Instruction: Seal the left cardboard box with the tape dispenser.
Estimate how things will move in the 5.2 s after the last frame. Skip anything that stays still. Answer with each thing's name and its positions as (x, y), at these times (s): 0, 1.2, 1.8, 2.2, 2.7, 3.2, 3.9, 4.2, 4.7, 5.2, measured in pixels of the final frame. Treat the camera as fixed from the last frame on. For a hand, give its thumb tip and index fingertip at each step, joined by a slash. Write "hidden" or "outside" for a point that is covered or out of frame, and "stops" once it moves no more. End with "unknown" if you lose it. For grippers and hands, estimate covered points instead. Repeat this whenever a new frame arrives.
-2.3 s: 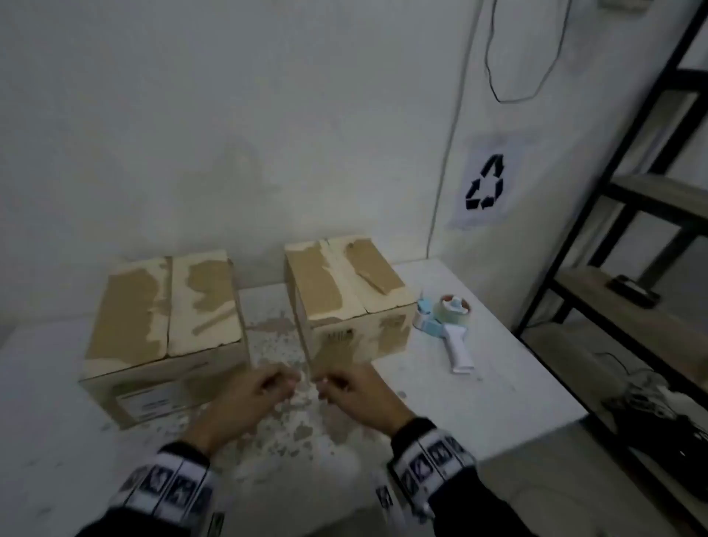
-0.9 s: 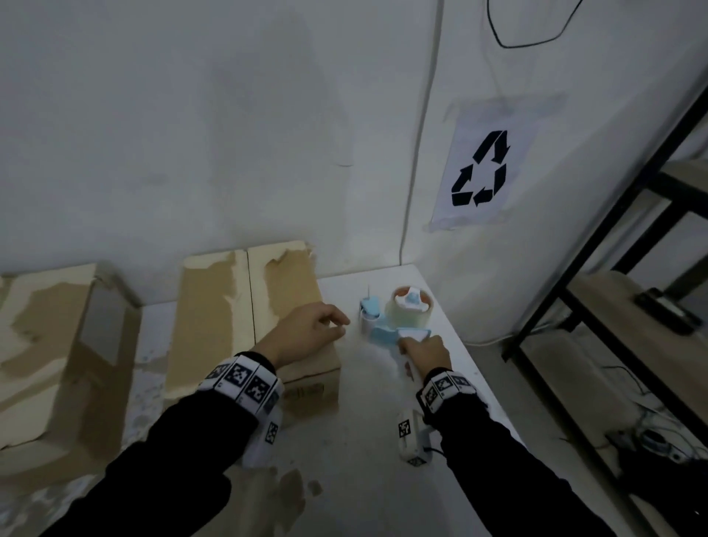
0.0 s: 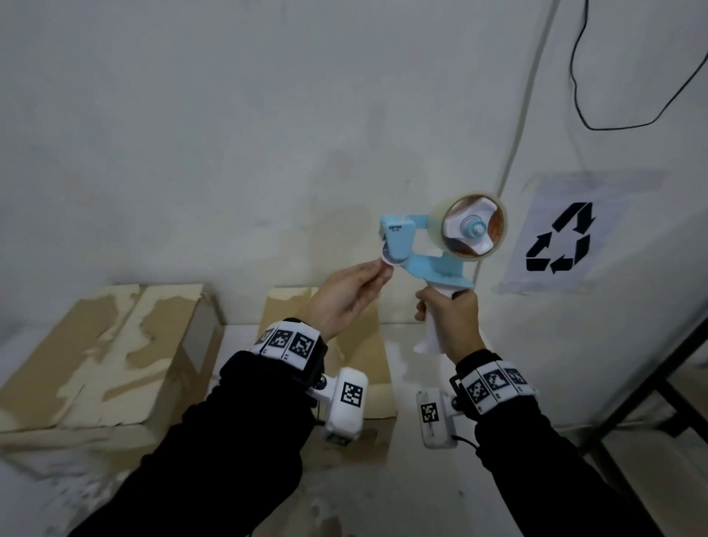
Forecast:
blue and white tape dispenser: (442, 257) (263, 285) (36, 310) outside outside outside (35, 300) (46, 307) (56, 314) (48, 315)
worn cardboard box with dark top seam: (116, 371) (116, 371) (116, 371) (116, 371) (116, 371) (116, 371) (114, 395) (115, 402) (121, 403) (114, 400)
left hand: (376, 260)/(387, 261) (243, 312)/(246, 314) (96, 325)/(102, 334) (59, 367)/(63, 373) (59, 325)/(70, 328) (70, 279)/(75, 283) (147, 297)/(149, 292) (149, 295)/(153, 288) (154, 303)/(163, 292) (147, 303)/(161, 283)
right hand: (420, 295)/(423, 288) (288, 318)/(291, 311) (101, 335)/(125, 314) (71, 370)/(93, 344) (42, 363)/(48, 354) (71, 355)/(77, 347) (92, 340)/(90, 341) (96, 345)/(94, 344) (96, 353)/(98, 352) (92, 352)/(90, 355)

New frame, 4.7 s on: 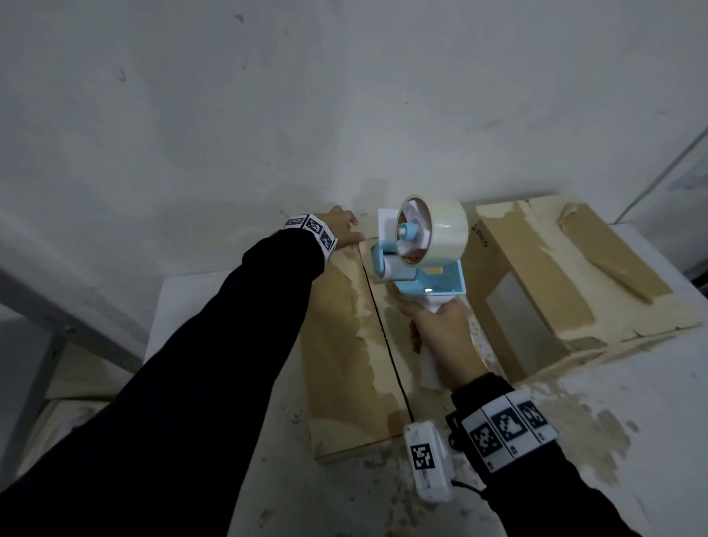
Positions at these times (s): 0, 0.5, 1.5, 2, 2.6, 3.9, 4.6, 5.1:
blue and white tape dispenser: (421, 265) (412, 267) (399, 272) (393, 283) (394, 284) (464, 333) (457, 343) (462, 348)
worn cardboard box with dark top seam: (384, 345) (385, 344) (382, 370) (397, 376) (397, 370) (392, 359) (394, 364) (397, 365)
left hand: (362, 236)/(351, 223) (360, 237)/(351, 212) (331, 267)/(325, 266) (328, 265)/(321, 267) (328, 267)/(324, 270) (344, 279)/(326, 260) (392, 354)/(389, 317) (388, 347)/(388, 320)
right hand: (404, 301)/(405, 300) (393, 301)/(395, 304) (403, 316)/(402, 309) (401, 325)/(398, 316) (396, 326)/(399, 324) (472, 387)/(472, 375) (464, 393)/(467, 387) (463, 401)/(472, 398)

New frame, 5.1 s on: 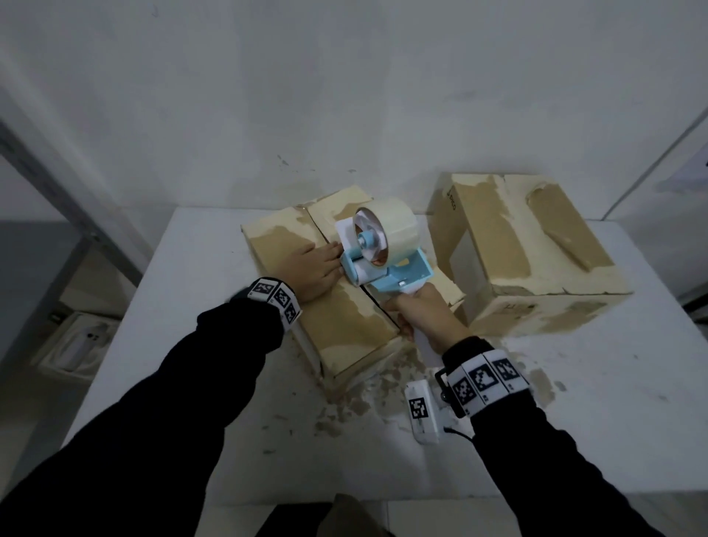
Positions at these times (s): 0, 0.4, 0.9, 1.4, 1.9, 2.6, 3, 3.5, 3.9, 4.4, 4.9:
blue and white tape dispenser: (391, 261) (393, 258) (387, 258) (395, 281) (419, 308) (423, 310) (480, 365) (449, 351) (439, 348) (457, 357) (508, 393)
left hand: (341, 267)/(349, 252) (335, 258)/(338, 244) (342, 264)/(356, 251) (340, 267)/(346, 260) (350, 281)/(361, 267) (388, 363)/(380, 300) (386, 363)/(379, 292) (383, 354)/(378, 289) (385, 354)/(378, 289) (379, 355)/(376, 290) (359, 367)/(355, 295)
right hand: (385, 306)/(390, 301) (387, 304)/(395, 299) (381, 304)/(389, 298) (388, 324)/(393, 319) (417, 359)/(420, 344) (423, 369)/(424, 359) (471, 430)/(479, 420) (461, 413)/(463, 410) (454, 396)/(459, 395) (472, 418)/(483, 413) (495, 441)/(503, 445)

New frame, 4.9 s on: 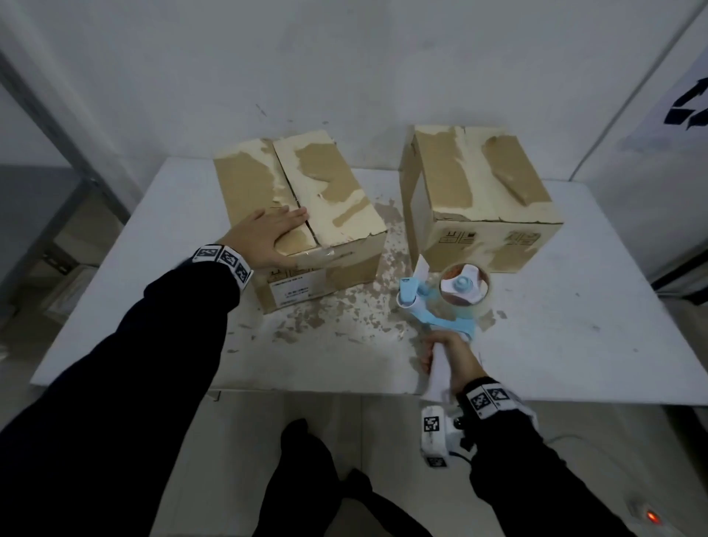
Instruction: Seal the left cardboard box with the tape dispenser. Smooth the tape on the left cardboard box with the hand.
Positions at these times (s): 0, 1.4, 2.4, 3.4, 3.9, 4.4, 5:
blue and white tape dispenser: (446, 310) (419, 298) stops
left hand: (302, 265)/(308, 214) (261, 183)/(266, 171) (275, 137)/(281, 137) (276, 134)/(284, 140) (273, 167)/(288, 151) (272, 167)/(287, 152) (280, 186)/(301, 173)
right hand: (425, 343)/(430, 343) (277, 148)/(286, 161) (275, 170)/(278, 146) (281, 201)/(277, 180) (280, 200)/(277, 180) (283, 226)/(277, 208) (288, 238)/(286, 210)

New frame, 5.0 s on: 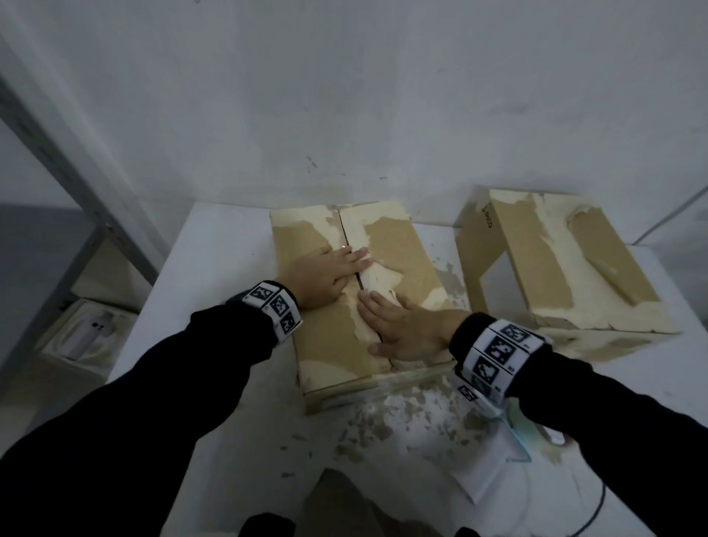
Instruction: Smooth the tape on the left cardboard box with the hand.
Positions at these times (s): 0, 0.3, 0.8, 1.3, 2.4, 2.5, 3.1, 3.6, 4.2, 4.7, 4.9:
blue and white tape dispenser: (515, 438) (515, 438) (515, 438) (515, 438) (515, 438) (515, 438) (515, 438) (515, 438) (515, 438) (526, 425) (533, 430)
left hand: (349, 272)/(372, 254) (351, 278)/(367, 260) (362, 290)/(368, 273) (341, 238)/(340, 210) (360, 227)/(329, 206) (362, 228)/(332, 203) (376, 319)/(389, 289) (369, 372)/(348, 353) (418, 410)/(413, 378) (506, 488)/(475, 467) (556, 515)/(515, 506)
right hand: (367, 349)/(357, 304) (383, 382)/(357, 336) (385, 376)/(367, 358) (379, 380)/(360, 351) (368, 364)/(359, 349) (369, 364)/(358, 348) (374, 369)/(361, 355) (381, 375)/(367, 358) (470, 357)/(465, 336) (511, 450)/(527, 473) (519, 459)/(528, 486)

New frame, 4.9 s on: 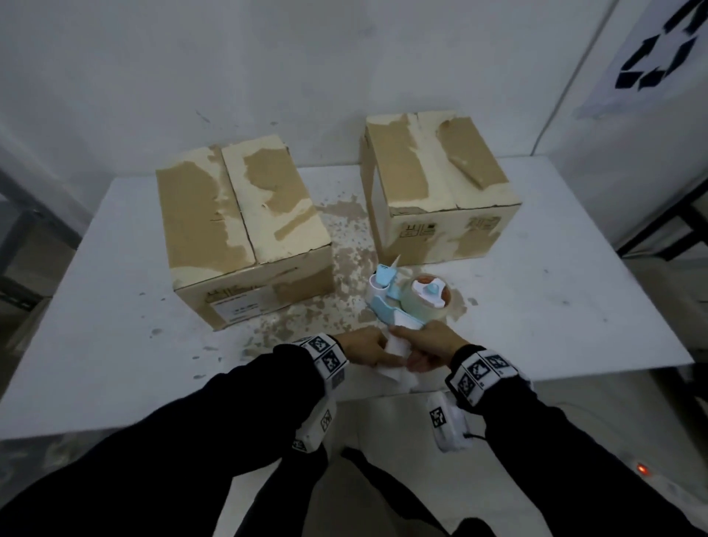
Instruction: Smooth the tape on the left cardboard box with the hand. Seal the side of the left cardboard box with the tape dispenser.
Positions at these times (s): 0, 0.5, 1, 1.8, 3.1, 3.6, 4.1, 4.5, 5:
blue and white tape dispenser: (406, 307) (446, 265) (443, 169) (311, 125) (238, 107) (275, 73) (272, 91) (273, 99) (269, 107)
left hand: (409, 359)/(387, 365) (442, 329)/(436, 321) (334, 188)/(393, 213) (240, 170)/(249, 165) (158, 137)/(163, 133) (112, 128)/(117, 129) (146, 154)/(145, 157) (149, 154)/(143, 157) (141, 149)/(144, 145)
right hand: (387, 327)/(404, 353) (443, 311)/(444, 311) (434, 226)/(436, 220) (293, 170)/(299, 166) (243, 136)/(244, 132) (277, 102)/(276, 101) (277, 114)/(283, 113) (282, 117)/(285, 114) (280, 119)/(280, 113)

